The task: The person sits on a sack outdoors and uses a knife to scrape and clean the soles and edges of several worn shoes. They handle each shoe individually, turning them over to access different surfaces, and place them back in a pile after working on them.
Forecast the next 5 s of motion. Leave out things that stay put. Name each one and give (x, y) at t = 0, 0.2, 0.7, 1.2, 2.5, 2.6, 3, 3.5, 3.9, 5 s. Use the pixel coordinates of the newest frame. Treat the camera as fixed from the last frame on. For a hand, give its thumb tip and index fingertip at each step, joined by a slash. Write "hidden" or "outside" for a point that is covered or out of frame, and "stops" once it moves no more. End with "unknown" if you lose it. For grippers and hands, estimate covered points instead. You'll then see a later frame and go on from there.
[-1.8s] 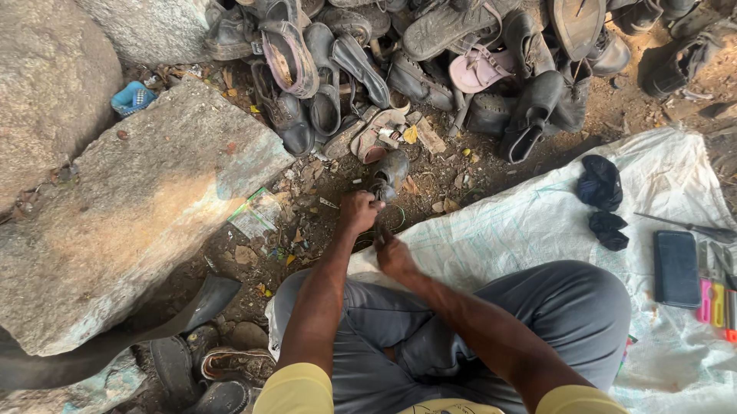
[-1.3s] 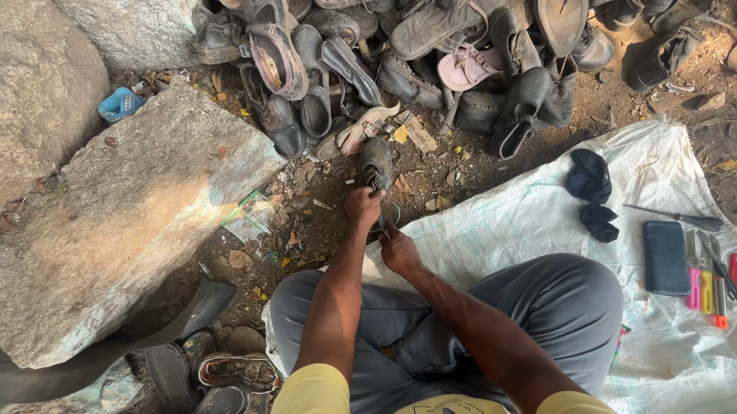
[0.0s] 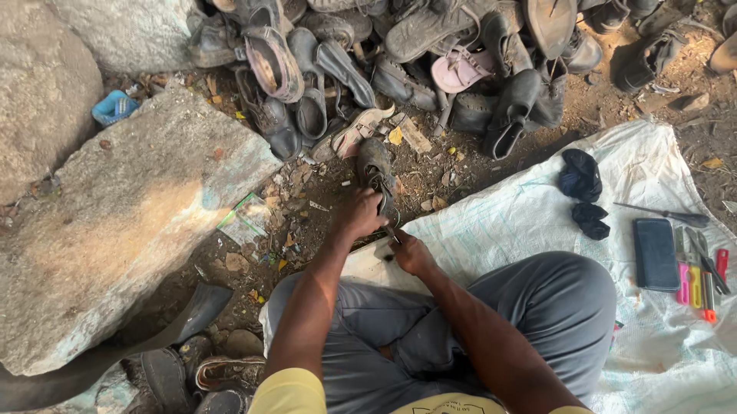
knife with steel blade: (394, 235) (393, 236) (403, 231) (408, 226) (392, 237) (391, 242) (376, 259) (388, 247) (392, 243) (391, 209)
dusty black lace-up shoe: (375, 178) (381, 179) (371, 180) (371, 181) (370, 184) (370, 181) (369, 181) (373, 187) (357, 209) (354, 206)
left hand: (389, 217)/(378, 202) (384, 217)/(377, 214) (403, 216)/(390, 207) (404, 209)/(399, 203) (404, 202)/(397, 197) (404, 200)/(398, 198) (401, 190)/(400, 189) (392, 208)/(393, 203) (378, 202)/(375, 194) (379, 195)/(373, 189)
right hand: (391, 242)/(392, 228) (396, 249)/(399, 236) (401, 237)/(404, 226) (406, 231)/(408, 227) (389, 247)/(395, 238) (386, 250)/(394, 239) (373, 257)/(374, 246) (387, 255)/(391, 242) (394, 251)/(396, 242) (392, 218)/(394, 211)

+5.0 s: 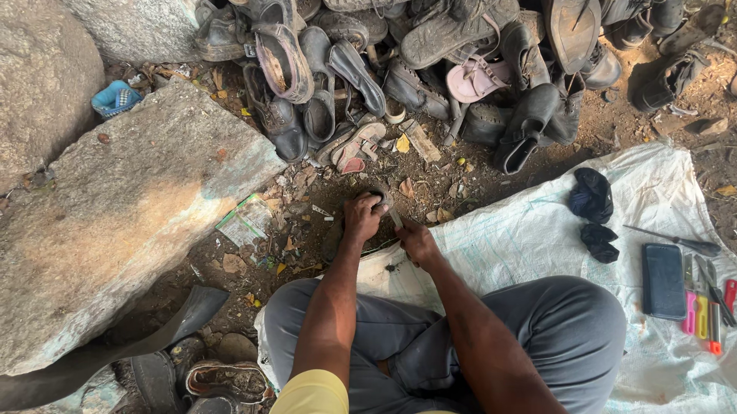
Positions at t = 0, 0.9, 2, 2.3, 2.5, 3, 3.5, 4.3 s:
knife with steel blade: (397, 221) (396, 226) (382, 243) (381, 221) (379, 237) (382, 244) (390, 238) (389, 228)
left hand: (385, 206)/(380, 199) (378, 195)/(371, 196) (376, 196)/(370, 195) (375, 195)/(369, 194) (375, 192)/(368, 191) (375, 193)/(367, 189) (372, 214)/(351, 201) (371, 200)/(358, 195)
right hand: (398, 231)/(401, 223) (393, 230)/(395, 220) (380, 252)/(386, 240) (377, 230)/(380, 217) (377, 252)/(382, 233) (384, 260)/(389, 242) (387, 245)/(392, 231) (387, 233)/(389, 220)

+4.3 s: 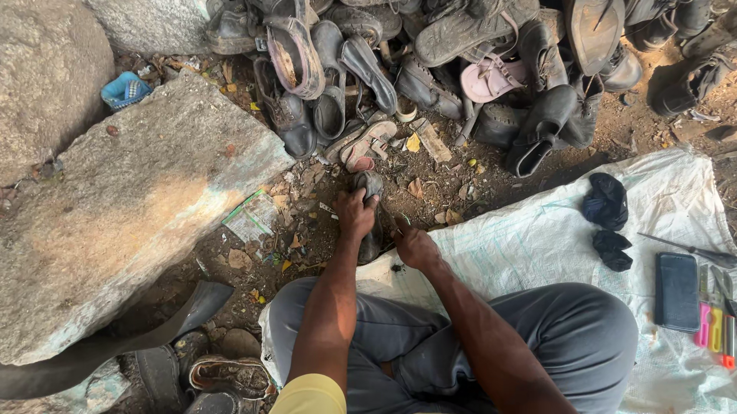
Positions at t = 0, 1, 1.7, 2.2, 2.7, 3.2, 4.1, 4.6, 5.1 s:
knife with steel blade: (396, 227) (387, 225) (387, 254) (381, 259) (379, 262) (374, 283) (418, 239) (444, 217) (413, 224)
dusty black lace-up shoe: (367, 212) (369, 207) (368, 211) (367, 207) (367, 207) (367, 204) (367, 226) (372, 233) (373, 218)
dark shoe sole with thin rim: hidden hidden hidden hidden hidden (380, 208) (377, 205) (356, 223) (338, 226)
left hand: (378, 198)/(365, 191) (375, 196)/(364, 190) (372, 190)/(363, 188) (368, 189)/(359, 187) (365, 185)/(359, 187) (364, 182)/(356, 184) (388, 258)/(387, 232) (410, 219)/(399, 220) (389, 199)/(379, 196)
right hand: (394, 232)/(396, 218) (392, 244)/(393, 230) (390, 262)/(391, 251) (385, 275)/(387, 270) (379, 275)/(380, 276) (374, 293)/(376, 286) (423, 259)/(425, 237) (439, 229)/(448, 212) (419, 237)/(420, 222)

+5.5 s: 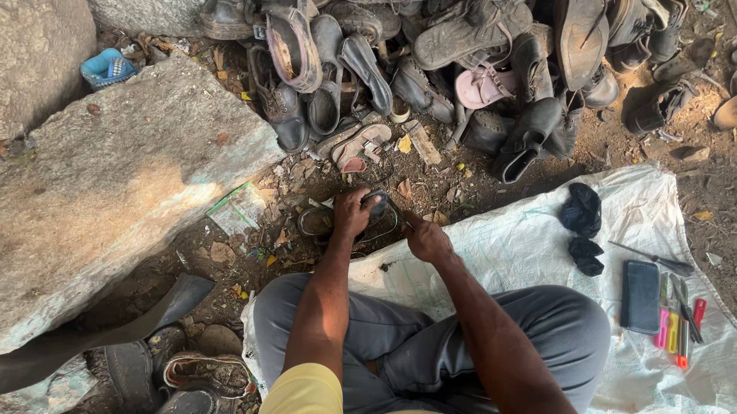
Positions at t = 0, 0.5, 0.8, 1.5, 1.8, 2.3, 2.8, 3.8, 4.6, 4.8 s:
knife with steel blade: (402, 216) (399, 221) (400, 215) (401, 221) (388, 220) (378, 229) (372, 234) (393, 178) (405, 178) (394, 198)
dusty black lace-up shoe: (362, 214) (361, 212) (365, 211) (365, 206) (366, 205) (364, 202) (359, 200) (351, 195) (361, 188) (357, 185)
left hand: (379, 196)/(368, 192) (376, 191)/(367, 188) (379, 191)/(372, 190) (370, 184)/(366, 183) (374, 185)/(372, 187) (368, 180)/(366, 187) (343, 170)/(351, 176) (361, 193)/(353, 188) (358, 195)/(354, 194) (364, 188)/(358, 188)
right hand: (406, 226)/(404, 215) (404, 234)/(404, 227) (402, 224)/(401, 217) (404, 236)/(408, 223) (387, 230)/(388, 219) (376, 239)/(377, 235) (367, 251)/(373, 239) (387, 196)/(399, 192) (387, 188)/(391, 187) (375, 207)/(382, 194)

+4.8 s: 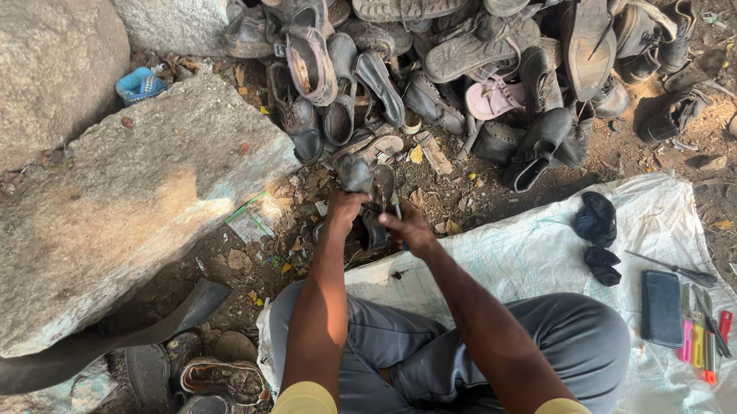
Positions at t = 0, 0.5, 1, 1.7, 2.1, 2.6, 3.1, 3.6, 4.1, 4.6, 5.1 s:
knife with steel blade: (397, 207) (567, 125) (566, 184) (489, 188) (488, 178) (461, 194) (432, 221) (418, 232) (408, 216) (402, 212) (401, 222)
dusty black lace-up shoe: (362, 195) (525, 120) hidden hidden hidden hidden hidden hidden hidden hidden hidden
dark shoe sole with thin rim: hidden (373, 227) (366, 227) (142, 390) stops
small beige-pink strapped sandal: (375, 151) (375, 151) (375, 151) (375, 151) (372, 155) (368, 204) (373, 210) (375, 215) stops
left hand: (369, 199)/(363, 199) (358, 181)/(352, 176) (360, 236)/(347, 221) (259, 331)/(229, 320) (370, 173)/(342, 160) (375, 217)/(357, 221) (385, 208)/(371, 182) (389, 207)/(384, 191) (386, 205)/(381, 192) (389, 202)/(378, 191) (388, 206)/(375, 193)
right hand: (380, 216)/(386, 204) (492, 152)/(503, 141) (537, 206)/(536, 193) (467, 220)/(478, 215) (468, 205)/(479, 204) (458, 203)/(461, 186) (441, 238)/(436, 227) (426, 245)/(425, 236) (408, 223)/(406, 219) (405, 219)/(404, 220) (406, 229)/(403, 230)

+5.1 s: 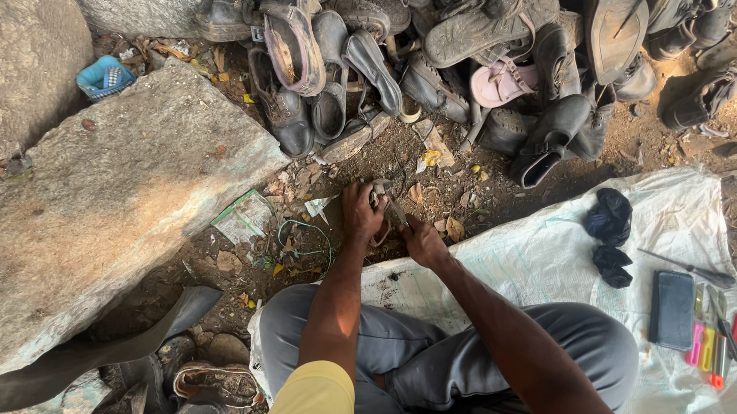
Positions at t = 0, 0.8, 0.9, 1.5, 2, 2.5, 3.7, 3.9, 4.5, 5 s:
knife with steel blade: (400, 217) (406, 212) (405, 212) (398, 216) (396, 214) (392, 221) (417, 228) (399, 231) (396, 225) (386, 222)
left hand: (386, 200)/(373, 185) (381, 197)/(372, 184) (381, 198)/(372, 186) (383, 199)/(372, 184) (383, 196)/(372, 184) (380, 195)/(371, 185) (389, 216)/(363, 205) (376, 205)/(365, 213) (379, 207)/(362, 206) (369, 199)/(364, 213)
right hand: (404, 225)/(402, 225) (407, 228)/(409, 216) (407, 225)/(409, 218) (400, 220)/(398, 213) (398, 222)/(398, 214) (393, 230)/(392, 217) (414, 240)/(420, 230) (399, 245)/(404, 234) (395, 234)/(395, 220) (384, 233)/(385, 223)

